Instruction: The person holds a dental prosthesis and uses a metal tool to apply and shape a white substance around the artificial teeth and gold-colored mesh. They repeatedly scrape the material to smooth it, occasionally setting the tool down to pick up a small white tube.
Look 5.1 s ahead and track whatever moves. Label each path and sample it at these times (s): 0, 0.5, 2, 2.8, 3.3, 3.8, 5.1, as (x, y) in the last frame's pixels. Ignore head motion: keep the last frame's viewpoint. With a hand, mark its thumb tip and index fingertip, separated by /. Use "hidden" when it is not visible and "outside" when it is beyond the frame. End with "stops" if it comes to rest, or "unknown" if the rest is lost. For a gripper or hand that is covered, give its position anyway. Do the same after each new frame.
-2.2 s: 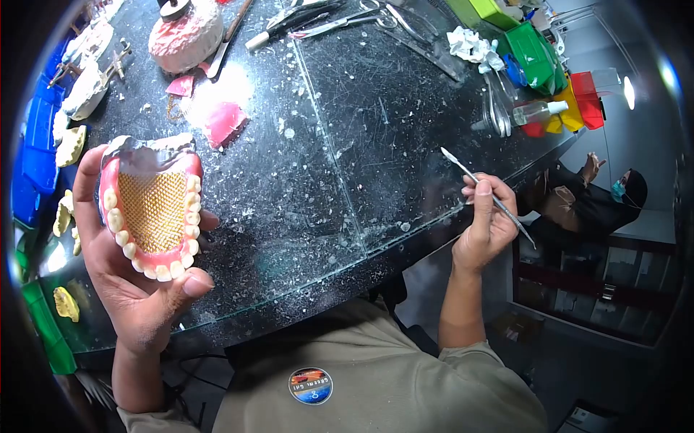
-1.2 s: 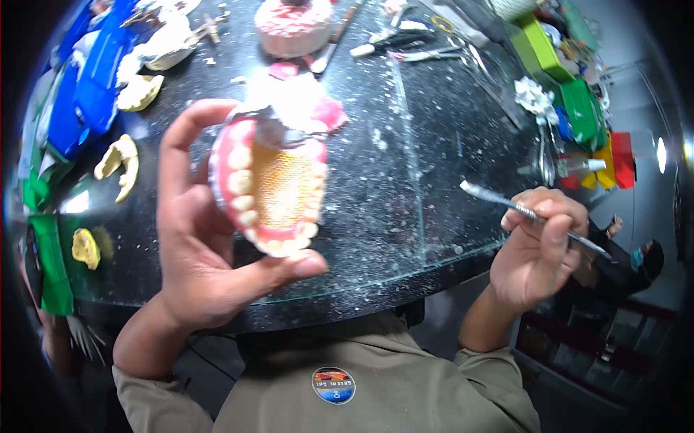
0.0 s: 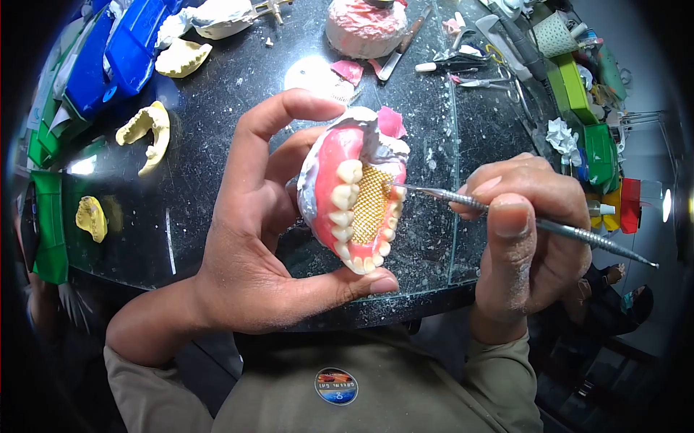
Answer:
denture with gold mesh on a cast: (356, 191) (355, 191) (355, 190) (332, 153) (326, 143) (323, 138) (324, 144)
metal wax spatula: (523, 219) (521, 221) (531, 216) (553, 217) (553, 235) stops
left hand: (384, 288)/(319, 90) (382, 295)/(375, 151) (382, 295)/(362, 123) (377, 247)/(283, 71) (377, 239)/(274, 67) (382, 237)/(300, 72) (373, 241)/(298, 69)
right hand: (507, 223)/(499, 186) (506, 226)/(498, 189) (546, 235)/(524, 186) (559, 237)/(549, 196) (548, 265)/(552, 217) stops

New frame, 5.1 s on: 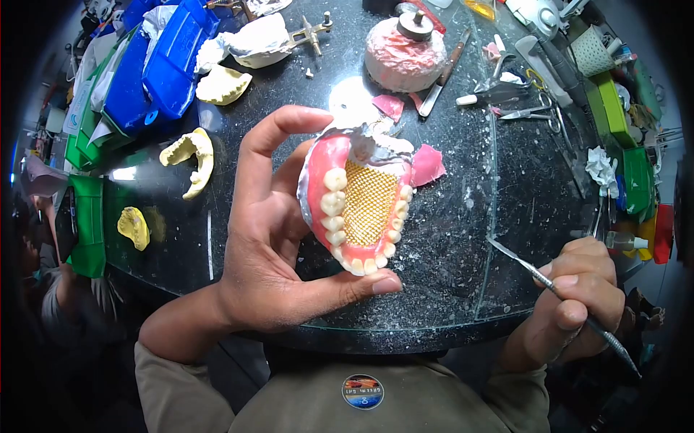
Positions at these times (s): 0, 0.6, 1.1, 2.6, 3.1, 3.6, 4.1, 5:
denture with gold mesh on a cast: (357, 198) (358, 201) (358, 203) (358, 204) (359, 205) (359, 205) (373, 214) (383, 235)
metal wax spatula: (567, 300) (568, 298) hidden (565, 296) (566, 296) (567, 296) (592, 301) (574, 302)
left hand: (396, 291)/(333, 116) (398, 291)/(356, 138) (396, 296)/(338, 121) (398, 299)/(350, 134) (406, 297)/(356, 140) (402, 297)/(358, 141) (409, 301)/(350, 158) (413, 323)/(378, 196)

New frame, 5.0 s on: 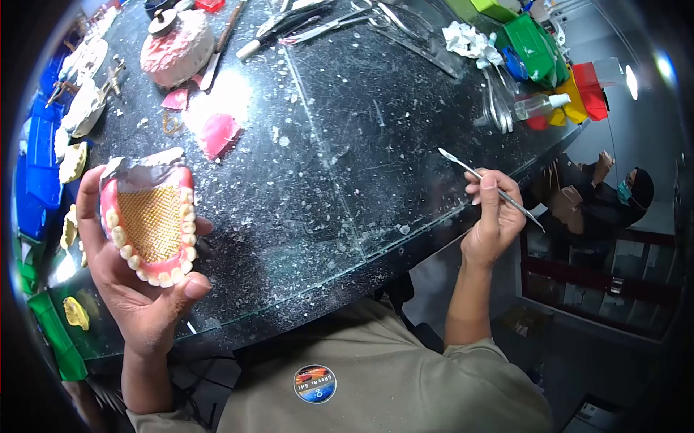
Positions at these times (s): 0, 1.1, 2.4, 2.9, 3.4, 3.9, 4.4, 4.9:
metal wax spatula: (492, 186) (200, 187) (336, 119) (499, 187) (492, 186) (490, 176) (200, 183) (209, 177)
left hand: (207, 289)/(155, 186) (213, 295)/(112, 159) (210, 296)/(116, 159) (203, 277)/(158, 183) (214, 281)/(112, 166) (211, 282)/(172, 189) (208, 298)/(102, 161) unknown
right hand: (487, 178)/(484, 173) (169, 201)/(207, 158) (382, 120)/(364, 75) (500, 179)/(494, 172) (486, 177)/(483, 172) (501, 172)/(488, 163) (166, 207)/(208, 152) (180, 195)/(207, 148)

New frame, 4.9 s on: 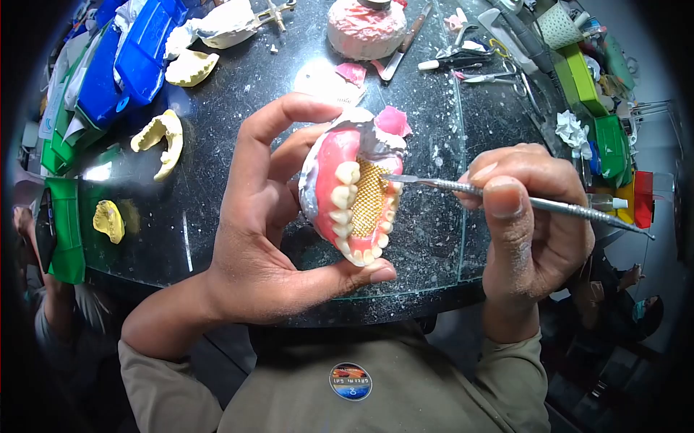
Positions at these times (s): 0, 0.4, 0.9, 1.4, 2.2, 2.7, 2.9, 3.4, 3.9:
metal wax spatula: (519, 200) (517, 198) (515, 197) (516, 198) (516, 196) (582, 194) (572, 232) (548, 262) (549, 261)
right hand: (496, 200)/(499, 171) (497, 197)/(497, 169) (496, 198)/(496, 169) (499, 198)/(499, 169) (504, 194)/(501, 171) (604, 211)/(597, 181) (570, 230)/(576, 218) (547, 254)/(549, 252) (548, 256)/(549, 251)

